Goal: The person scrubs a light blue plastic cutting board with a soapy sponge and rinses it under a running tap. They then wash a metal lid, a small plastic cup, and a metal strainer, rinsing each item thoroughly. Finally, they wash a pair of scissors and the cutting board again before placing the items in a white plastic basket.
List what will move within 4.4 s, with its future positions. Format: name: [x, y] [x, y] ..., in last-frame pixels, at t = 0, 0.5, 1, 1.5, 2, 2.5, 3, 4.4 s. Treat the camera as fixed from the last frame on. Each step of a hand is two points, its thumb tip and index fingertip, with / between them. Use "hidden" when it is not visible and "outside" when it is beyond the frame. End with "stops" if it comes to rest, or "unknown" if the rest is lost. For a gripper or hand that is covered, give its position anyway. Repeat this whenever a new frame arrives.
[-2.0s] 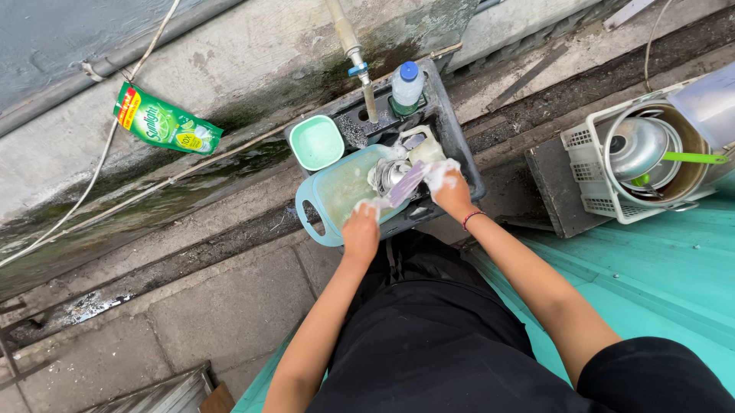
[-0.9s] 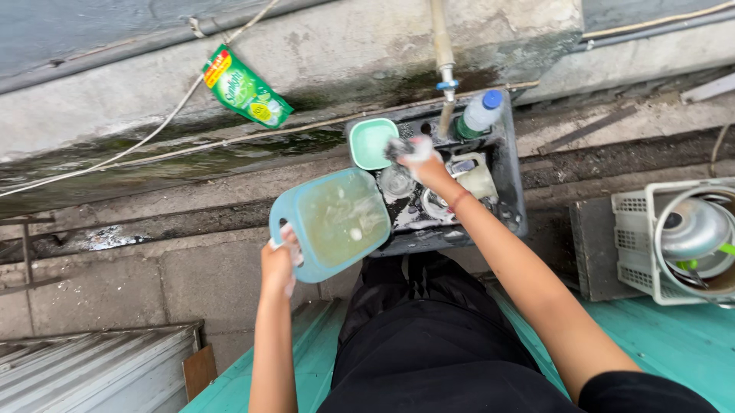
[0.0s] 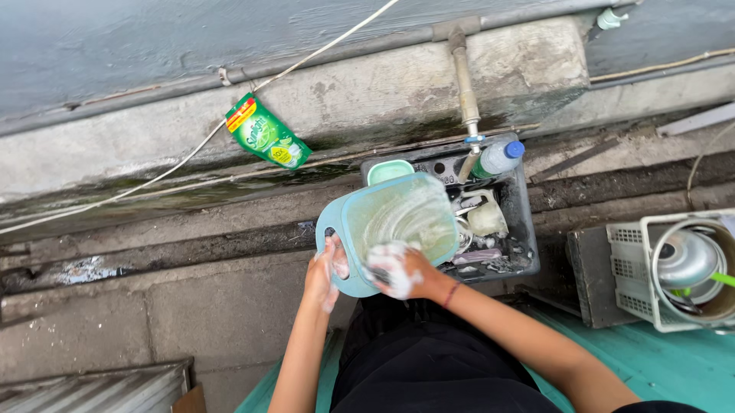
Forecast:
light blue plastic cutting board: [388, 234] [420, 220] [426, 226] [433, 244] [435, 246] [432, 241] [435, 227] [392, 242]
steel wool scrubber: [386, 268] [411, 262] [409, 250] [418, 204] [420, 205] [438, 203] [403, 230] [437, 192]
left hand: [327, 239]/[341, 234] [357, 226]/[373, 223] [362, 220]/[382, 223] [367, 221]/[387, 234] [369, 221]/[390, 234] [367, 221]/[387, 229] [364, 216]/[385, 222] [327, 220]/[345, 229]
right hand: [384, 276]/[382, 267] [408, 273]/[397, 258] [410, 265]/[394, 250] [414, 207]/[408, 197] [409, 219]/[405, 203] [427, 208]/[427, 195] [397, 241]/[391, 218] [428, 201]/[425, 186]

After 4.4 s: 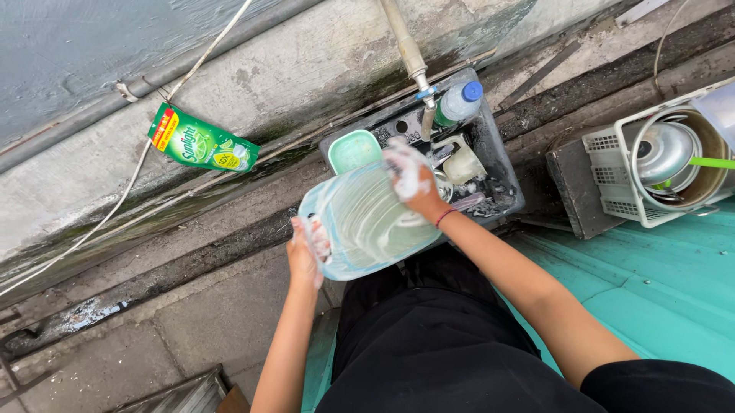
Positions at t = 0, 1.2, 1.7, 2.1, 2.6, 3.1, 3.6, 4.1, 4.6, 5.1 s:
steel wool scrubber: [400, 161] [423, 162] [442, 155] [425, 208] [416, 204] [404, 166] [359, 155] stops
black-handled scissors: hidden hidden hidden [401, 211] [402, 220] [381, 224] [354, 230] [385, 208] [419, 175] hidden
left hand: [294, 220]/[317, 221] [326, 256]/[335, 250] [335, 241]/[344, 238] [381, 211]/[384, 209] [403, 215]/[408, 194] [378, 233]/[389, 203] [352, 227]/[358, 223] [383, 213]/[387, 203] [416, 182]/[415, 176] [403, 137]/[420, 129]
right hand: [393, 172]/[386, 158] [417, 170]/[418, 164] [431, 156]/[435, 158] [415, 220]/[407, 209] [402, 212]/[406, 193] [392, 155]/[395, 156] [373, 147]/[371, 141] [412, 77]/[405, 43] [437, 149]/[436, 136] [404, 125]/[404, 127]

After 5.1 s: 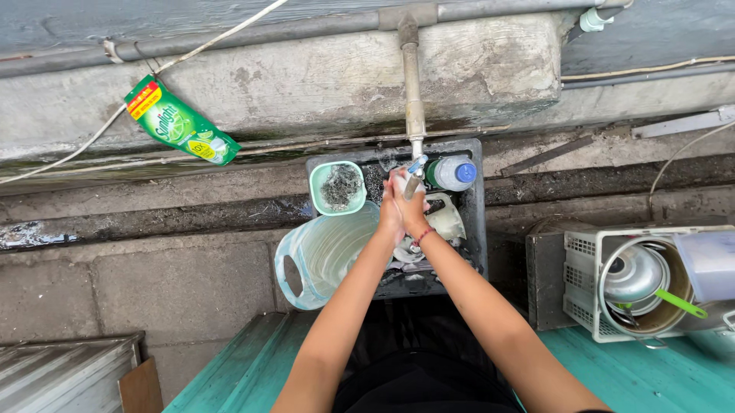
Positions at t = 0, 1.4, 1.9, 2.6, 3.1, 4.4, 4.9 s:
round metal funnel strainer: [409, 248] [404, 242] [408, 224] [391, 232] [391, 228] [409, 218] [404, 221]
left hand: [387, 185]/[407, 183] [386, 229]/[396, 221] [387, 210]/[390, 215] [394, 242]/[387, 235] [370, 215]/[383, 218] [378, 192]/[373, 190] [375, 213]/[378, 202]
right hand: [391, 176]/[391, 176] [401, 250]/[409, 237] [427, 212]/[427, 222] [384, 215]/[397, 221] [391, 240]/[392, 228] [418, 247]/[402, 233] [416, 238]/[413, 230]

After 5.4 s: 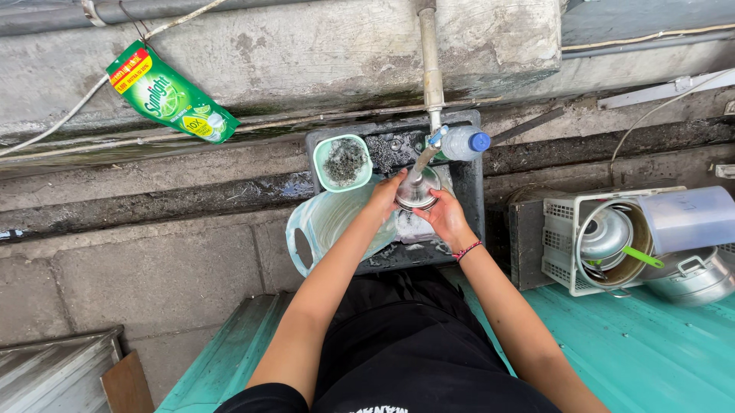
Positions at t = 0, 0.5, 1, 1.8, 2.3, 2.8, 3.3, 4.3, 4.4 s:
round metal funnel strainer: [417, 188] [398, 206] [407, 214] [412, 212] [412, 203] [412, 194] [412, 185] [401, 188] [404, 189]
left hand: [403, 171]/[407, 180] [391, 184]/[399, 187] [399, 193]/[404, 199] [407, 198]/[410, 195] [411, 174]/[416, 177] [396, 168]/[406, 167] [392, 174]/[401, 172] [389, 175]/[393, 172] [388, 176]/[391, 174]
right hand: [434, 190]/[426, 186] [389, 158]/[395, 167] [381, 134]/[389, 149] [417, 106]/[420, 120] [415, 95]/[417, 110] [428, 120]/[424, 134] [405, 197]/[394, 191] [404, 184]/[415, 178] [407, 191]/[419, 179]

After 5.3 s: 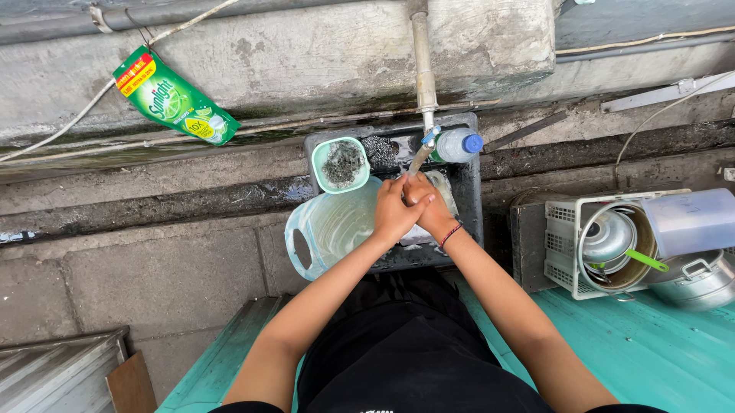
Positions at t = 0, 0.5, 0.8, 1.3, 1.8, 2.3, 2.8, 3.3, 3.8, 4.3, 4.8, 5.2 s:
round metal funnel strainer: [410, 195] [415, 203] [409, 192] [401, 180] [417, 197] [412, 195] [409, 191] [411, 191] [399, 190] [400, 209] [423, 200] [393, 211]
left hand: [431, 199]/[405, 176] [429, 162]/[432, 170] [397, 168]/[402, 161] [392, 174]/[391, 168] [400, 218]/[405, 186] [386, 181]/[398, 174] [395, 193]/[397, 180] [387, 212]/[380, 191] [375, 220]/[376, 208] [381, 187]/[403, 189] [421, 156]/[433, 167] [382, 183]/[399, 181]
right hand: [404, 198]/[402, 186] [418, 197]/[422, 179] [412, 190]/[418, 173] [416, 180]/[413, 169] [433, 202]/[433, 176] [430, 198]/[429, 183] [428, 201]/[429, 172] [416, 186]/[415, 173] [414, 184]/[410, 172] [404, 234]/[415, 200] [413, 230]/[440, 199] [422, 177]/[416, 172]

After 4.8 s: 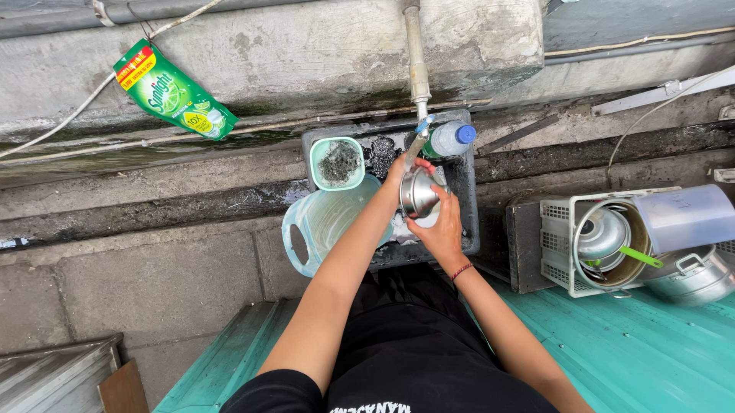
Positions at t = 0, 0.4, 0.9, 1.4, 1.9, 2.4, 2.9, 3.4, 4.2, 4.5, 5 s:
round metal funnel strainer: [418, 192] [389, 203] [388, 200] [402, 188] [385, 203] [411, 186] [412, 184] [398, 188] stops
left hand: [415, 150]/[428, 161] [377, 174]/[394, 173] [366, 179]/[391, 181] [382, 165]/[404, 171] [362, 186]/[388, 191] [392, 186]/[387, 181] [393, 167]/[400, 164] [348, 206]/[358, 200] [345, 216]/[356, 211] stops
right hand: [409, 219]/[434, 186] [416, 168]/[411, 164] [387, 168]/[384, 174] [406, 181]/[410, 161] [400, 169]/[397, 168] [433, 169]/[419, 162] [428, 188]/[424, 173] [410, 177]/[403, 166] [419, 176]/[413, 161] [421, 183]/[416, 164] [419, 190]/[415, 168]

